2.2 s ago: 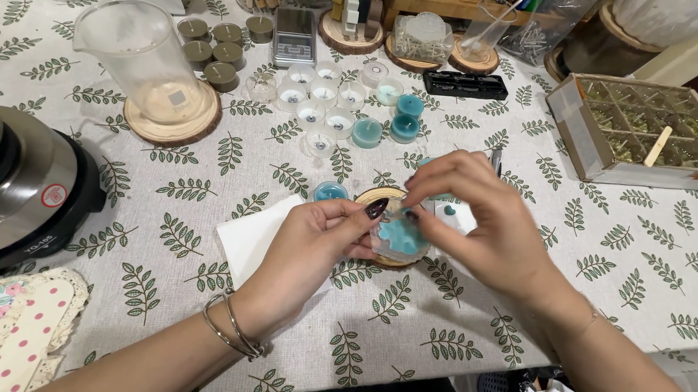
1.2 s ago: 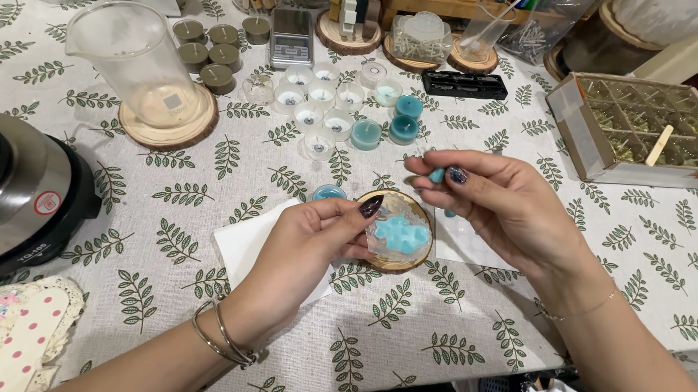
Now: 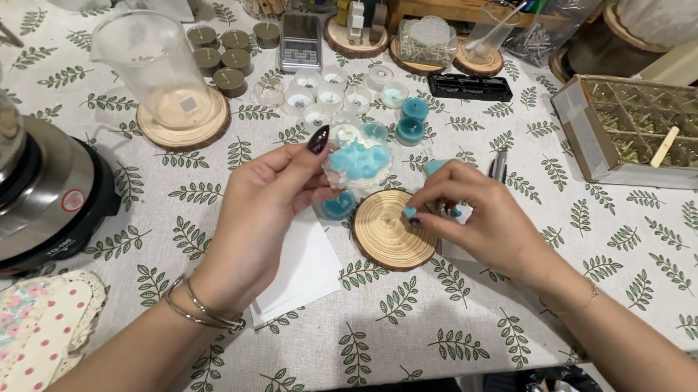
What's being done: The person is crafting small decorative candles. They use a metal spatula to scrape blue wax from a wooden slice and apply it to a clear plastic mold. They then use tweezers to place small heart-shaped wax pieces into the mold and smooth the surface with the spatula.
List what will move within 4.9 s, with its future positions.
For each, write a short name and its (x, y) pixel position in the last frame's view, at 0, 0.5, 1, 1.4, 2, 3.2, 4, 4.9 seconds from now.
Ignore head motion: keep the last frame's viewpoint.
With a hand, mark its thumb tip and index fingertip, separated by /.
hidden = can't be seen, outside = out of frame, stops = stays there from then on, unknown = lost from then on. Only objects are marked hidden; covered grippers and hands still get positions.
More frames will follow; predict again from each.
clear silicone mold with blue wax: (358, 161) (371, 175) (370, 175) (369, 175) (371, 179) (371, 181) (339, 151) (349, 157)
black tweezers: (502, 169) (502, 169) (502, 169) (502, 169) (502, 169) (502, 169) (502, 169) (498, 188)
left hand: (315, 153)/(336, 159) (330, 167)/(348, 173) (330, 167)/(350, 171) (330, 167)/(348, 171) (332, 169)/(350, 173) (333, 170)/(350, 179) (295, 149)/(311, 159) (307, 150)/(326, 159)
right hand: (420, 220)/(411, 206) (423, 223)/(410, 206) (418, 223)/(413, 211) (408, 228)/(408, 210) (410, 227)/(399, 208) (489, 252)/(480, 241) (298, 295)/(289, 268) (502, 217)/(489, 189)

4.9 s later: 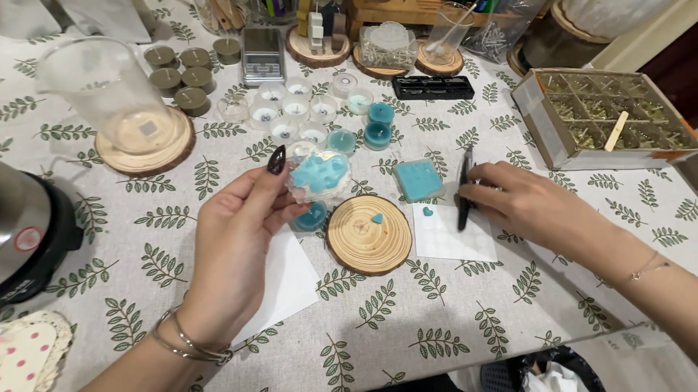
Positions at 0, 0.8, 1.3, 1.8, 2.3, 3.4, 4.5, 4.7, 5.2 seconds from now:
clear silicone mold with blue wax: (318, 173) (322, 178) (338, 189) (341, 192) (340, 190) (325, 187) (362, 205) (367, 210) (364, 204)
small blue wax heart: (377, 218) (377, 218) (377, 218) (377, 218) (378, 217) (438, 211) stops
black tweezers: (465, 189) (485, 184) (492, 162) (438, 199) (425, 188) (491, 195) (500, 163) (491, 148) (508, 108)
left hand: (275, 170)/(296, 177) (279, 173)/(301, 180) (297, 182)/(316, 181) (300, 185)/(318, 183) (299, 183)/(317, 182) (283, 182)/(300, 178) (316, 201)/(333, 192) (326, 205)/(342, 198) (320, 203)/(337, 197)
right hand: (475, 216)/(460, 189) (484, 196)/(485, 176) (497, 160)/(492, 148) (436, 214)/(430, 195) (428, 202)/(417, 188) (488, 211)/(479, 193) (489, 178)/(485, 152) (478, 167)/(473, 139) (491, 133)/(498, 114)

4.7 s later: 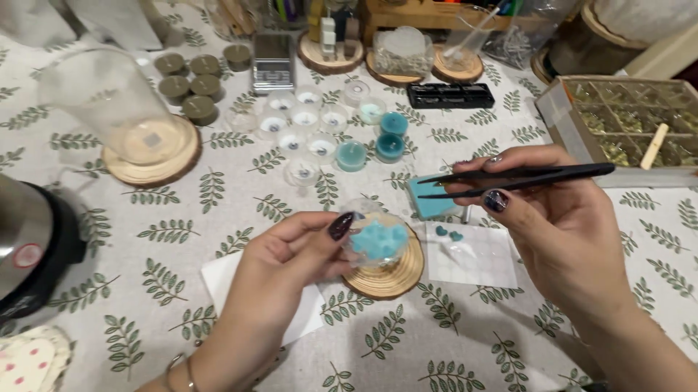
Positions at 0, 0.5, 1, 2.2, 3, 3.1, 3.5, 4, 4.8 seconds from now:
clear silicone mold with blue wax: (376, 237) (373, 231) (373, 229) (394, 230) (392, 223) (392, 223) (394, 225) (389, 221) (385, 227)
black tweezers: (518, 180) (537, 129) (535, 163) (527, 203) stops
left hand: (332, 232)/(350, 222) (326, 229)/(345, 221) (328, 229)/(343, 217) (356, 251)/(363, 238) (363, 246)/(377, 242) (362, 244)/(378, 245) (362, 242)/(378, 249) (360, 247)/(366, 245) (363, 249)/(370, 255)
right hand: (502, 200)/(497, 166) (517, 155)/(526, 134) (529, 191)/(548, 189) (419, 252)/(397, 246) (416, 245)/(389, 239) (417, 246)/(390, 239) (415, 251)/(391, 245) (412, 252)/(385, 235) (406, 259)/(383, 248)

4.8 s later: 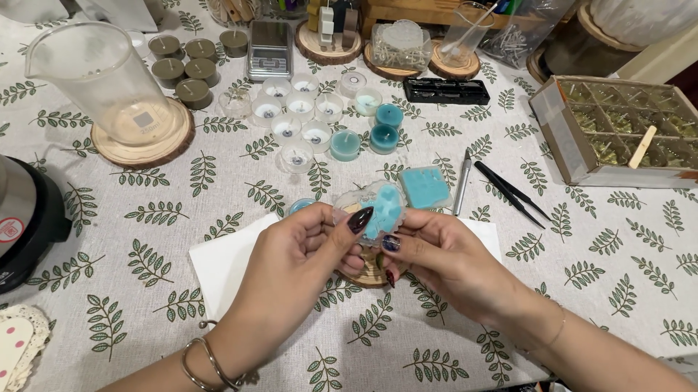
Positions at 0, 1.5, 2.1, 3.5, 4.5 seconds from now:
clear silicone mold with blue wax: (373, 211) (383, 219) (383, 220) (356, 189) (363, 200)
silver craft knife: (461, 182) (461, 182) (461, 182) (457, 194) (496, 156)
left hand: (350, 231)/(357, 239) (356, 240)/(361, 248) (357, 241)/(362, 247) (327, 216)/(343, 214) (331, 224)/(350, 224)
right hand: (392, 243)/(371, 233) (397, 250)/(373, 233) (398, 247)/(372, 232) (458, 188)/(445, 182) (486, 172)/(480, 163)

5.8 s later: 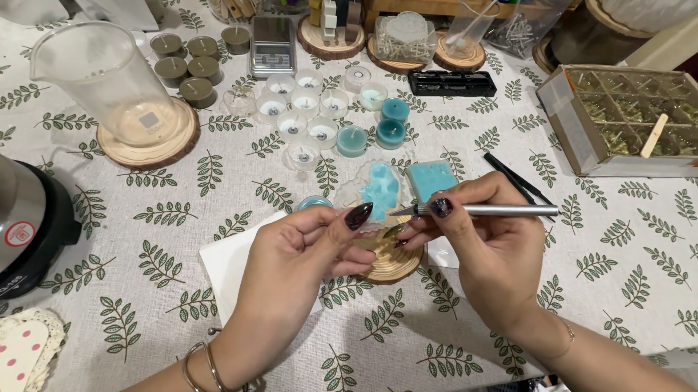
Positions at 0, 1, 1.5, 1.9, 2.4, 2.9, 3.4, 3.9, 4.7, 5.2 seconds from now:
clear silicone mold with blue wax: (374, 194) (374, 196) (366, 193) (366, 192) (312, 149) (297, 134) (302, 143) (340, 168) (370, 198) (372, 204)
silver craft knife: (476, 210) (454, 198) (456, 198) (487, 194) (451, 215) (389, 236) (393, 224) (382, 236) (392, 249) (398, 257)
left hand: (346, 221)/(364, 231) (347, 221)/(366, 231) (340, 219)/(362, 231) (340, 218)/(359, 231) (275, 170)/(307, 189) (260, 160)/(288, 182) (270, 165)/(298, 184) (311, 195)/(331, 205) (349, 227)/(363, 237) (348, 224)/(369, 234)
right hand: (447, 205)/(444, 207) (436, 192)/(428, 202) (441, 194)/(428, 194) (456, 192)/(444, 185) (431, 228)/(418, 213) (385, 253)/(370, 238) (396, 228)/(380, 219) (394, 245)/(393, 217) (392, 236)/(394, 215) (399, 229)/(402, 211)

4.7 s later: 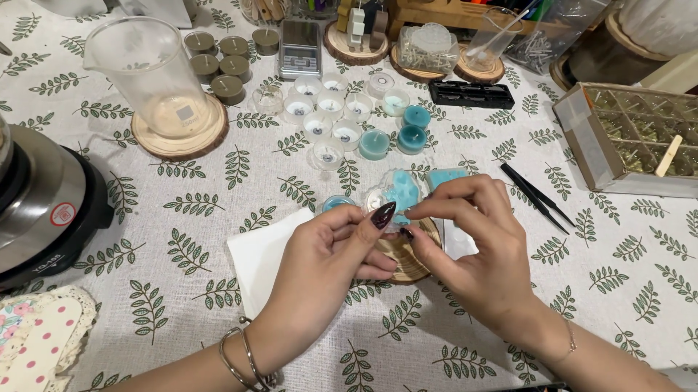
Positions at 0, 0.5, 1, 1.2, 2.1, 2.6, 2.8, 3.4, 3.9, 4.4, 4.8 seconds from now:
clear silicone mold with blue wax: (395, 196) (396, 202) (399, 209) (400, 211) (384, 184) (281, 96) (283, 99) (296, 105) (299, 107) stops
small blue wax scrap: hidden hidden hidden (419, 205) (432, 182) (339, 200) (335, 201) (343, 194) stops
left hand: (374, 222)/(386, 234) (374, 220)/(390, 231) (377, 225)/(392, 241) (377, 226)/(394, 242) (355, 206)/(374, 216) (263, 121)/(286, 134) (266, 123)/(291, 134) (278, 128)/(304, 138) (281, 128)/(305, 143) stops
right hand: (415, 233)/(418, 213) (422, 227)/(427, 210) (421, 222)/(428, 206) (425, 222)/(431, 204) (441, 197)/(436, 174) (347, 207)/(341, 195) (346, 208)/(340, 196) (353, 200)/(342, 190) (353, 203)/(344, 197) (359, 203)/(349, 198) (357, 201)/(350, 192)

